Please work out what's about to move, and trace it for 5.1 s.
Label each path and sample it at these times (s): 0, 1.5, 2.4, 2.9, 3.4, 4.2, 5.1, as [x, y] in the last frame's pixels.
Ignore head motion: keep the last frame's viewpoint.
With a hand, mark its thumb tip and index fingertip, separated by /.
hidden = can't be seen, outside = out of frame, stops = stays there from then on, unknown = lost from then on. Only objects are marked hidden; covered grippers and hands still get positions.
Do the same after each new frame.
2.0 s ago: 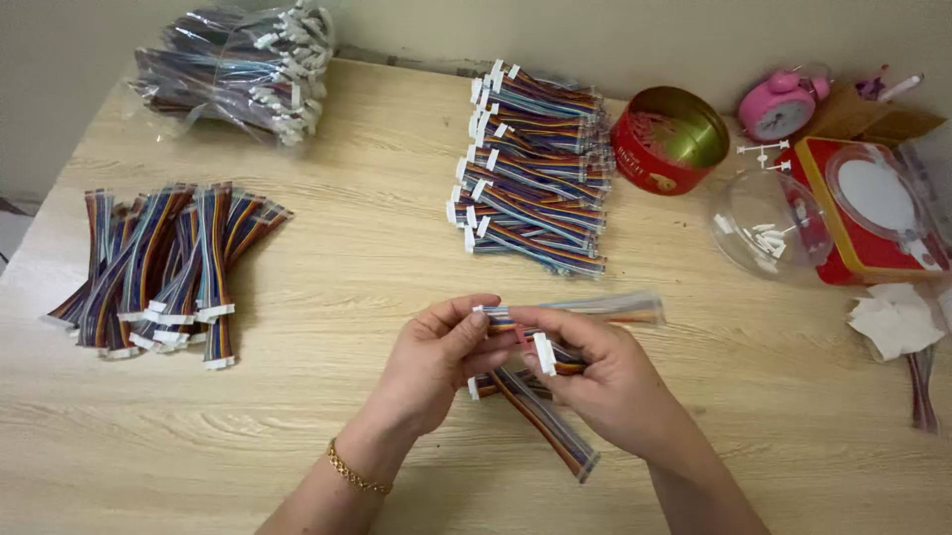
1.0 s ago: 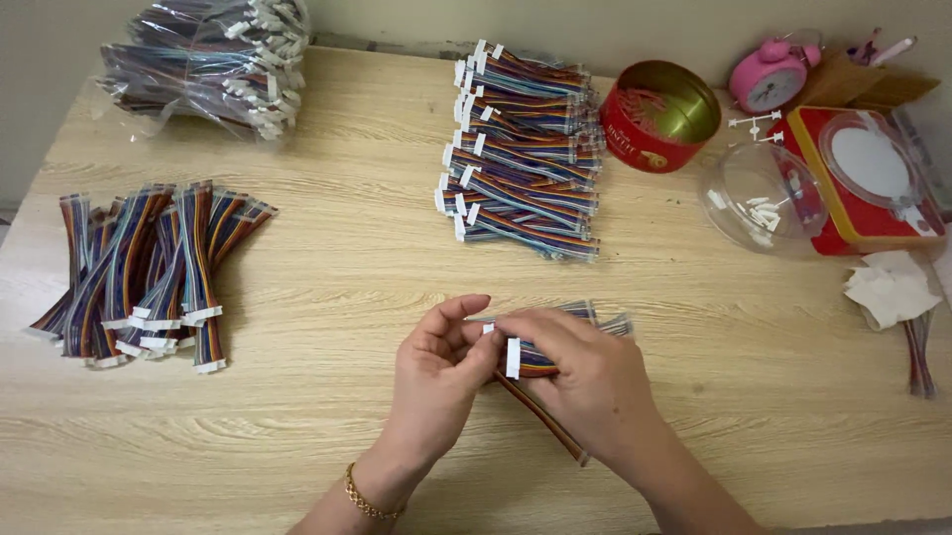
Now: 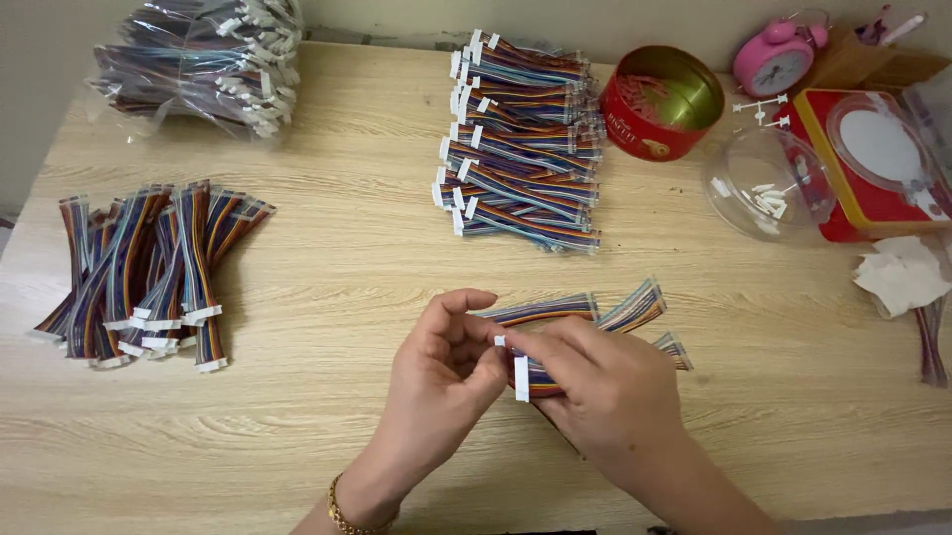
rainbow ribbon cable with white connector: [588, 324] [587, 329] [573, 349] [534, 314] [523, 268] [529, 282] [550, 297]
rainbow ribbon cable with white connector: [588, 370] [587, 370] [581, 409] [529, 351] [518, 298] [538, 286] [505, 294]
left hand: [500, 352]/[493, 299] [499, 346]/[509, 332] [474, 378]/[483, 369] [475, 324]/[483, 328] [471, 286]/[481, 282] [458, 275]/[469, 263] [463, 298]/[480, 291]
right hand: [527, 395]/[511, 331] [515, 386]/[521, 335] [505, 433]/[485, 385] [484, 369]/[477, 316] [498, 320]/[469, 265] [476, 276]/[494, 284] [486, 297]/[507, 302]

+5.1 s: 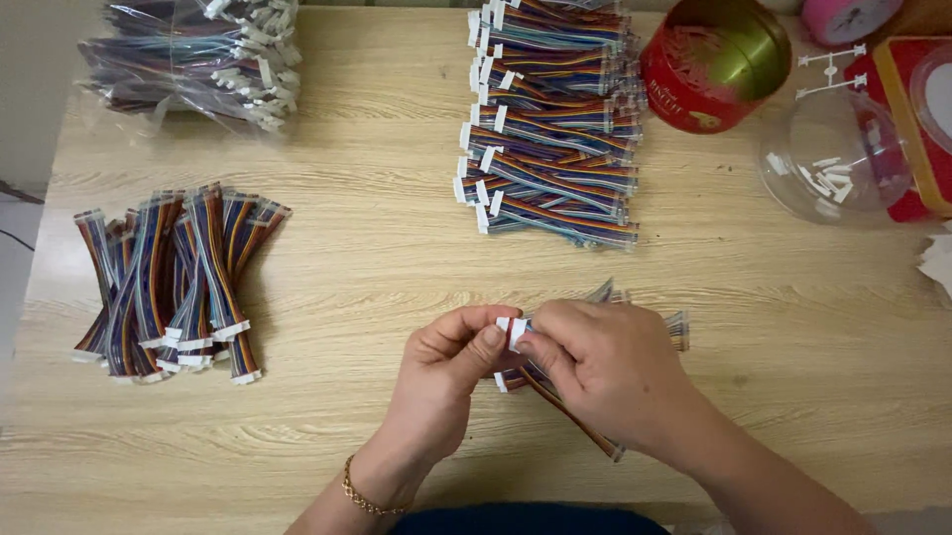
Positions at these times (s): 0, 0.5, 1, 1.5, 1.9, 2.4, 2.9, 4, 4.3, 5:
rainbow ribbon cable with white connector: [592, 327] [593, 321] [596, 324] [591, 332] [571, 332] [563, 334] [563, 326] [597, 318] [553, 311] [534, 211]
rainbow ribbon cable with white connector: [543, 336] [544, 329] [544, 338] [556, 342] [564, 319] [543, 336] [536, 327] [540, 343] [671, 254] [780, 74]
left hand: [495, 330]/[514, 319] [494, 319]/[511, 309] [494, 332]/[514, 324] [510, 340]/[526, 333] [490, 316]/[513, 311] [492, 318]/[515, 312] [488, 312]/[508, 306] [497, 331]/[512, 316] [474, 319]/[480, 306] [467, 221]/[480, 204]
right hand: [521, 341]/[545, 344] [525, 327]/[550, 332] [525, 338]/[543, 338] [538, 344]/[549, 342] [525, 368]/[535, 306] [518, 362]/[500, 310] [516, 362]/[508, 292] [521, 344]/[543, 342] [646, 260]/[645, 266] [727, 92]/[747, 87]

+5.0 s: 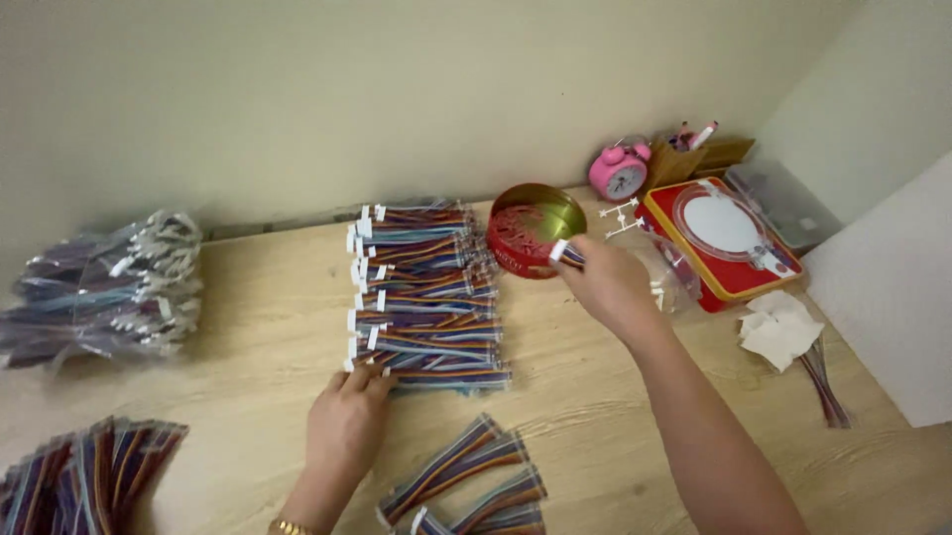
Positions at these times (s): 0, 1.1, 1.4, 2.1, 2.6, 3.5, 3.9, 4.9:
rainbow ribbon cable with white connector: [576, 257] [604, 354] [604, 354] [623, 408] [475, 484] [447, 413] [465, 442] [486, 448]
bunch of small pink clips: hidden hidden hidden [638, 326] [620, 387] stops
left hand: [379, 400]/[390, 381] [397, 395]/[399, 381] [452, 372]/[460, 343] [561, 382]/[570, 377] [388, 476]/[395, 469] [399, 475]/[404, 447] [400, 498]/[406, 466] [412, 488]/[427, 469]
right hand: [555, 267]/[569, 260] [526, 249]/[518, 226] [529, 252]/[519, 245] [610, 315]/[605, 314] [604, 323]/[608, 318] [556, 422]/[548, 419] [529, 386]/[524, 378] [533, 465]/[527, 446]

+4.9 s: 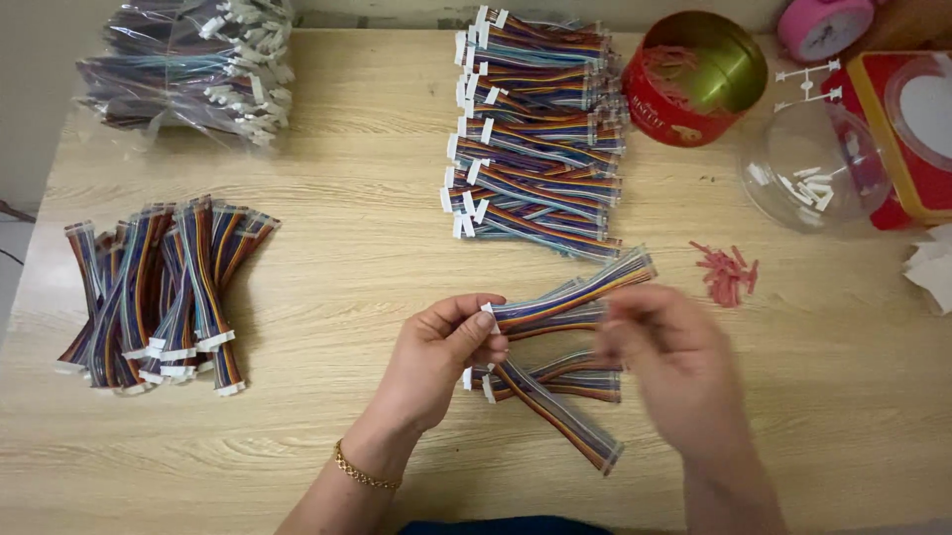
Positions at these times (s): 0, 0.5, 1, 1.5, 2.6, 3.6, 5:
rainbow ribbon cable with white connector: [573, 296] [578, 310] [579, 334] [575, 336] [570, 341] [583, 341] [586, 344]
left hand: [487, 316]/[503, 304] [484, 317]/[484, 291] [492, 328]/[491, 296] [491, 327]/[492, 293] [500, 335]/[496, 297] [504, 337]/[504, 298] [516, 338]/[502, 314]
right hand: [626, 322]/[625, 302] [523, 356]/[516, 312] [509, 362]/[514, 321] [508, 362]/[507, 315] [517, 365]/[514, 323] stops

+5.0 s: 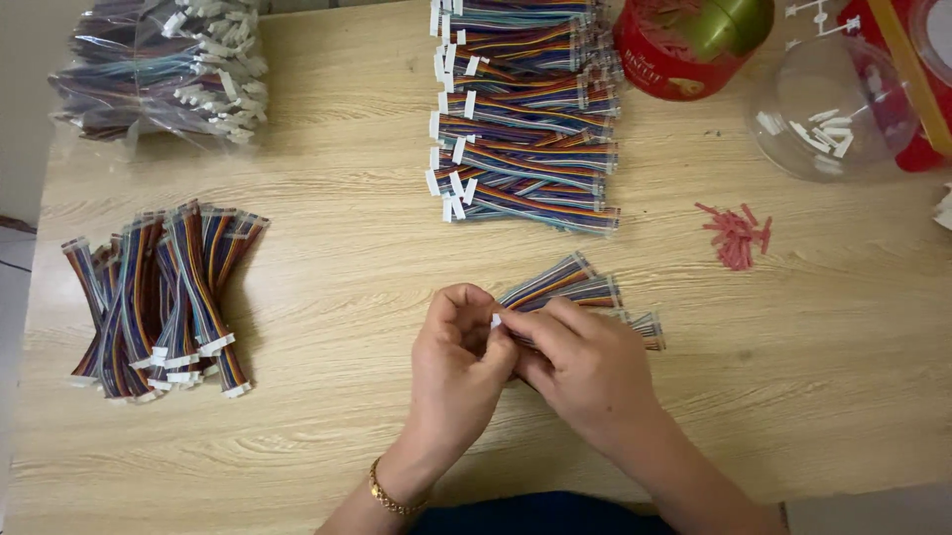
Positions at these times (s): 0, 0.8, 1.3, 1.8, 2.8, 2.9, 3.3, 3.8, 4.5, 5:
rainbow ribbon cable with white connector: [577, 328] [494, 254] [490, 269] [553, 307] [575, 326] [574, 327] [545, 321] [511, 315] stops
rainbow ribbon cable with white connector: [558, 401] [558, 401] [536, 377] [540, 337] [520, 346] [521, 348] [534, 331] [550, 309] [563, 320] [553, 332]
small pink clip: hidden [422, 284] [416, 298] [475, 322] hidden hidden hidden [471, 314] [481, 317] [481, 317]
left hand: [507, 326]/[491, 301] [407, 279]/[418, 269] [400, 291]/[413, 281] [460, 317]/[475, 305] [481, 339]/[492, 334] [483, 342]/[493, 339] [523, 397]/[521, 392] [451, 304]/[468, 302] [460, 305]/[482, 298] [462, 306]/[482, 298]
right hand: [513, 357]/[507, 314] [535, 357]/[540, 335] [505, 384]/[527, 369] [496, 338]/[510, 335] [501, 350]/[524, 348] [503, 355]/[522, 351] [470, 375]/[462, 352] [543, 319]/[547, 322] [549, 326]/[558, 347] [545, 334]/[546, 352]

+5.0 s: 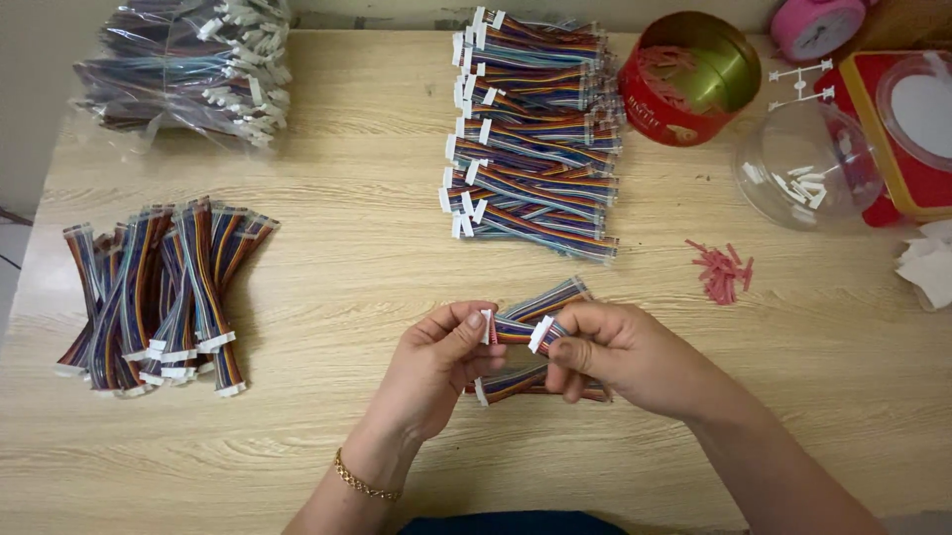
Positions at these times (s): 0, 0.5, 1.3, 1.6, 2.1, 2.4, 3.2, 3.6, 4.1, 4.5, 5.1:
rainbow ribbon cable with white connector: [521, 331] [485, 293] [477, 298] [478, 295] [485, 301] [484, 303] [481, 302] [476, 309] [529, 321] [506, 305] [476, 298]
rainbow ribbon cable with white connector: [565, 342] [559, 429] [528, 444] [516, 443] [535, 427] [539, 437] stops
rainbow ribbon cable with white connector: [535, 377] [535, 377] [535, 377] [535, 377] [535, 377] [535, 377] [535, 377] [529, 373] [541, 363] [549, 383] [533, 449]
small pink clip: [492, 327] [421, 301] [413, 307] [411, 304] [418, 310] [418, 310] [412, 310] [411, 317] [460, 323] [436, 311] [408, 309]
left hand: [476, 314]/[493, 309] [398, 296]/[415, 285] [389, 299]/[407, 289] [387, 297]/[405, 287] [393, 302]/[411, 292] [393, 303]/[410, 292] [387, 303]/[407, 290] [385, 311]/[403, 300] [437, 315]/[455, 307] [411, 305]/[431, 296] [383, 302]/[401, 291]
right hand: [556, 344]/[555, 362] [550, 428]/[548, 440] [494, 476]/[484, 446] [512, 461]/[516, 429] [477, 462]/[491, 448] [478, 470]/[482, 462] [502, 430]/[510, 408] [504, 395]/[519, 380] [516, 369]/[510, 372] [512, 394]/[515, 398] [482, 394]/[492, 357]

